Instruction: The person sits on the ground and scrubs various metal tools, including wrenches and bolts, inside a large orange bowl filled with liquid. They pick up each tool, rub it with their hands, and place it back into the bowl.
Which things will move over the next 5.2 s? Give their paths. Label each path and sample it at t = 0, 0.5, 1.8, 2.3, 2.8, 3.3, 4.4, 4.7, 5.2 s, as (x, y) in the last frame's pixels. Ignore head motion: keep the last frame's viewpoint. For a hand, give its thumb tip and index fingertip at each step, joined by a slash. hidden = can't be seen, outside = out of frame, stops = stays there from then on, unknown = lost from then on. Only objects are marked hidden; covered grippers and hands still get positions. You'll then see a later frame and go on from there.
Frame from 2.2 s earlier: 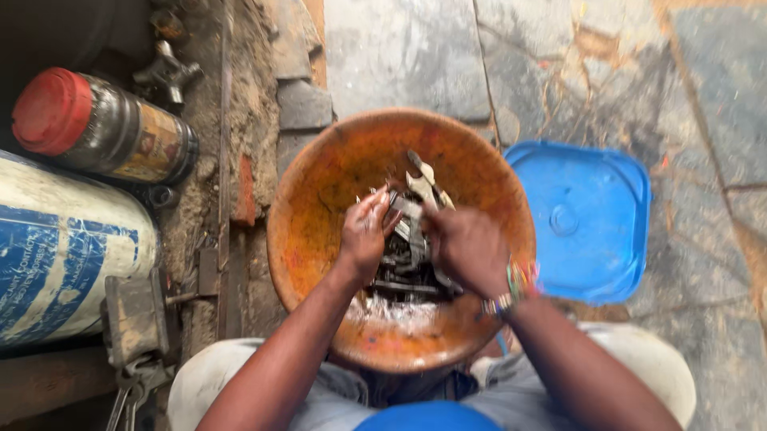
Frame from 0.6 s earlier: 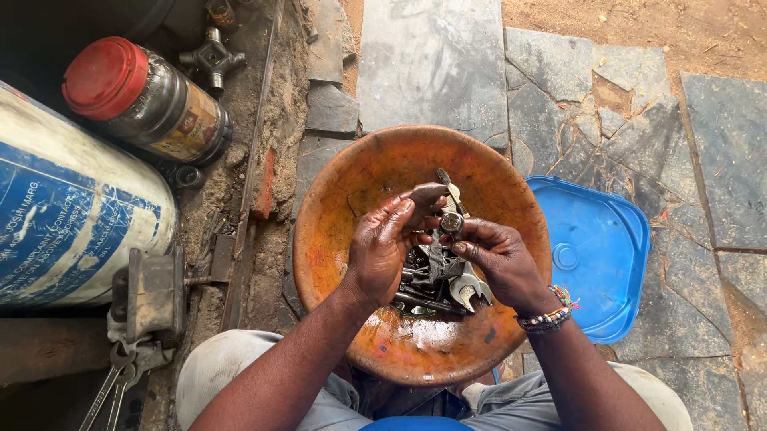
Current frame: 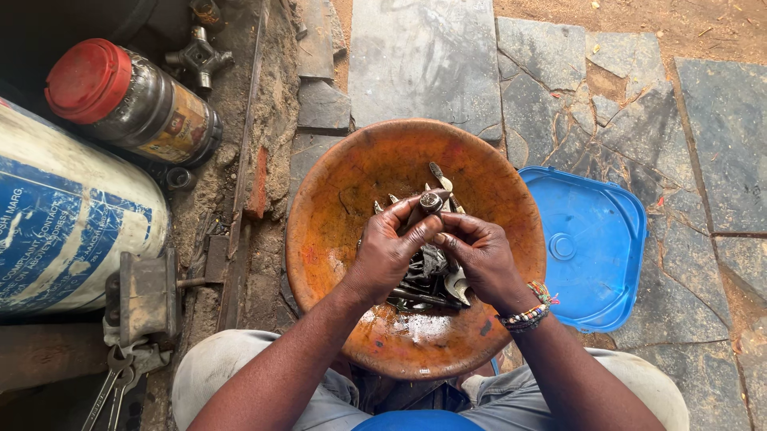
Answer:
long steel hex bolt: (429, 204) (424, 229) (410, 258) (405, 263) (407, 269) (407, 267) (411, 273) stops
small dark piece of sandpaper: (431, 204) (444, 221) (458, 222) (449, 228) (449, 223) (454, 225) (442, 220) (450, 222) (454, 216)
left hand: (434, 222)/(443, 204) (455, 232)/(450, 224) (450, 233)/(442, 225) (446, 231)/(429, 224) (449, 240)/(445, 232) (433, 243)/(426, 223) (432, 224)/(439, 207) stops
right hand: (440, 238)/(431, 222) (460, 224)/(447, 212) (470, 229)/(471, 217) (468, 242)/(459, 226) (461, 231)/(457, 219) (457, 226)/(452, 220) (444, 227)/(446, 217) (452, 226)/(454, 215) (453, 225)/(457, 212)

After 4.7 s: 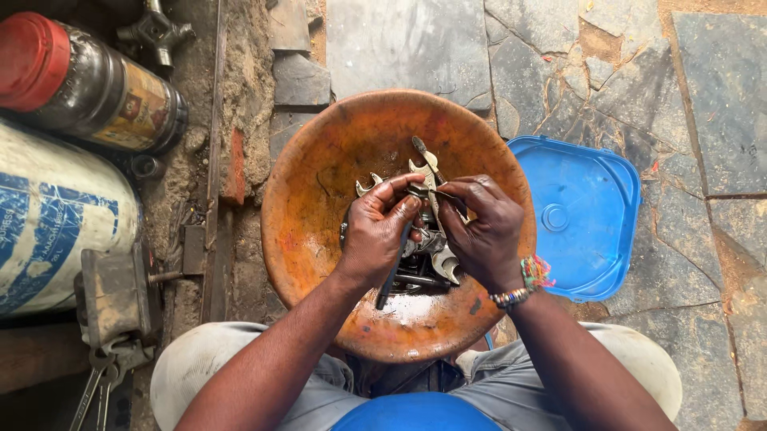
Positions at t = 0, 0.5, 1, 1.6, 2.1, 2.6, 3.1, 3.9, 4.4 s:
left hand: (417, 196)/(424, 177) (415, 193)/(424, 172) (415, 192)/(429, 171) (408, 189)/(425, 170) (410, 192)/(428, 176) (405, 193)/(426, 181) (397, 193)/(415, 186) (401, 188)/(418, 182) (397, 184)/(418, 182)

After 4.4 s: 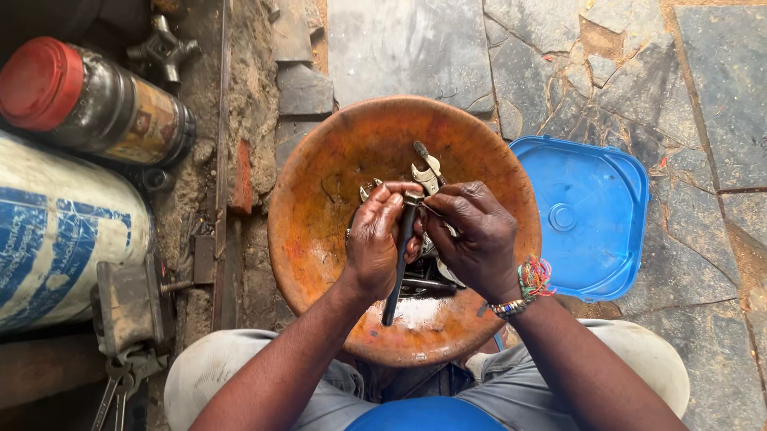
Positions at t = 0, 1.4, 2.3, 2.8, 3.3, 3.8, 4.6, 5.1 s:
long steel hex bolt: (400, 260) (401, 265) (401, 269) (404, 245) (409, 245) (410, 248) (410, 256) (409, 257)
small dark piece of sandpaper: (425, 206) (422, 213) (433, 208) (418, 245) (448, 198) (431, 201) (440, 196) (435, 202)
left hand: (396, 196)/(417, 194) (397, 198)/(417, 200) (401, 200)/(422, 203) (381, 187)/(396, 183) (416, 208)/(414, 176) (421, 212)/(425, 186) (418, 209)/(431, 188) (414, 208)/(429, 186)
right hand: (434, 211)/(436, 201) (433, 216)/(435, 205) (440, 216)/(440, 204) (415, 249)/(406, 246) (447, 204)/(449, 195) (439, 207)/(441, 193) (440, 203)/(444, 194) (435, 210)/(440, 197)

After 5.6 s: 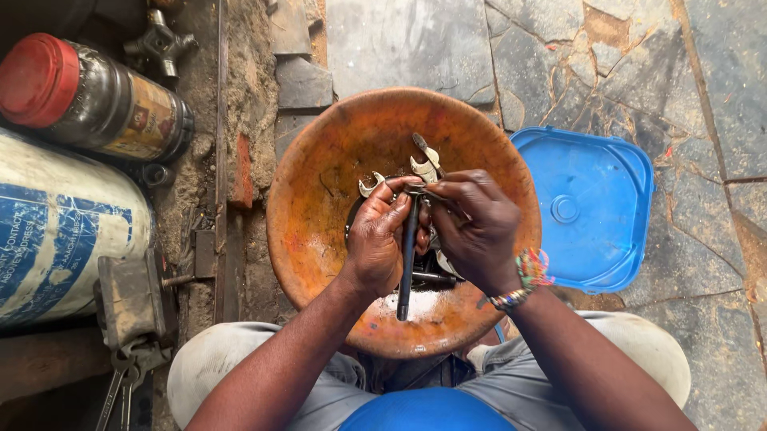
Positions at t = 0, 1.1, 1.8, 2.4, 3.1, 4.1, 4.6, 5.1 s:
long steel hex bolt: (409, 251) (409, 249) (359, 224) (352, 203) (357, 176) (400, 180) (364, 158) (389, 187)
small dark piece of sandpaper: (429, 193) (432, 191) (444, 192) (453, 192) stops
dark oily rag: hidden hidden hidden hidden (404, 183) (406, 153) (412, 198) (455, 248)
left hand: (403, 200)/(416, 187) (403, 195)/(422, 186) (334, 168)/(337, 153) (337, 151)/(323, 131) (372, 156)/(363, 140) (418, 190)/(414, 173) (372, 146)/(371, 144) (375, 177)/(381, 156)
right hand: (437, 198)/(440, 188) (434, 201)/(437, 190) (431, 227)/(436, 192) (371, 240)/(361, 225) (416, 175)/(408, 161) (396, 108)/(393, 111) (400, 177)/(392, 163) (427, 234)/(420, 226)

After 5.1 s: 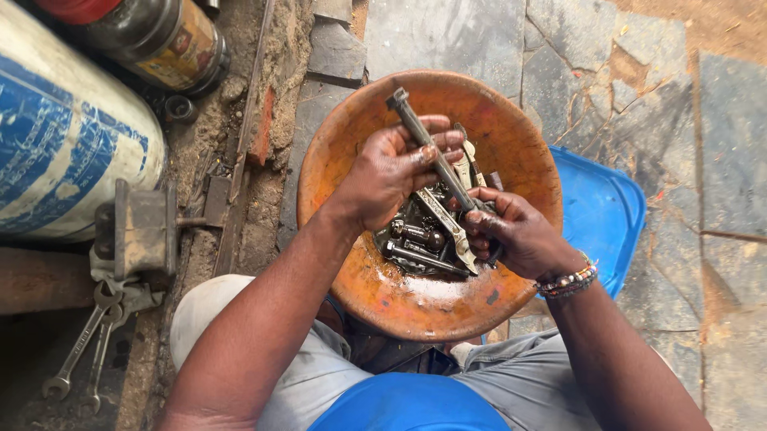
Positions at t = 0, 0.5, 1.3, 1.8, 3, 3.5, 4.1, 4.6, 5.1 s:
long steel hex bolt: (436, 159) (423, 160) (426, 153) (412, 150) (390, 178) (392, 177) (407, 185) (413, 197) (437, 199)
dark oily rag: (489, 233) (486, 198) (520, 185) (502, 184) (424, 165) (498, 212) stops
small steel nut: hidden hidden hidden hidden hidden (457, 179) (473, 182) (484, 175) (454, 190)
left hand: (428, 145)/(437, 126) (426, 151)/(420, 139) (409, 137)/(405, 141) (404, 136)/(399, 140) (399, 146)/(393, 151) (378, 139)/(378, 142) (379, 177)/(387, 184) (394, 192)/(401, 203) (450, 190)/(447, 176)
right hand: (464, 215)/(455, 207) (454, 211)/(459, 200) (490, 198)/(473, 159) (473, 200)/(466, 173) (433, 170)/(433, 171) (459, 189)/(455, 172) (479, 186)/(471, 172) (485, 175)/(487, 174) (464, 183)/(460, 188)

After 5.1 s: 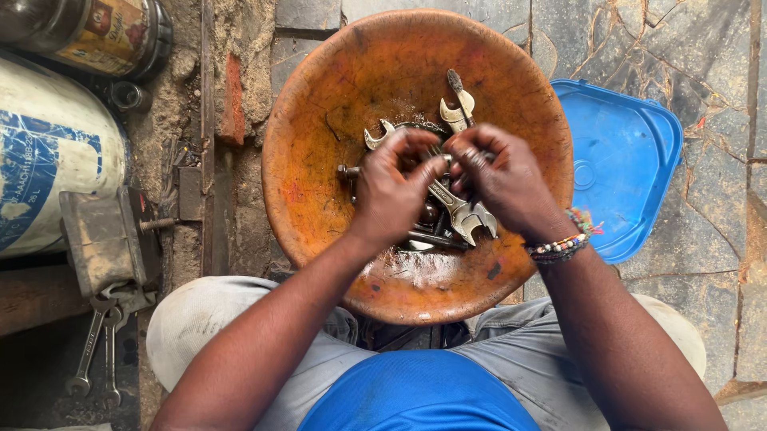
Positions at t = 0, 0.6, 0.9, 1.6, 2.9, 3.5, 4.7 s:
small steel nut: (446, 159) (392, 124) (393, 124) (413, 128) (405, 147) (392, 174) (405, 166)
worn cream toothbrush: (465, 103) (465, 103) (474, 115) (431, 149) (424, 161) (397, 203) (424, 186)
left hand: (440, 161)/(436, 144) (385, 117)/(376, 124) (383, 121)/(377, 123) (410, 139)/(407, 107) (327, 104)/(403, 109) (321, 111)/(405, 119) (321, 117)/(402, 119)
right hand: (456, 150)/(454, 156) (471, 156)/(481, 145) (479, 149)/(480, 128) (461, 164)/(446, 144) (436, 192)/(419, 181) (436, 200)/(421, 188) (434, 209)/(419, 201)

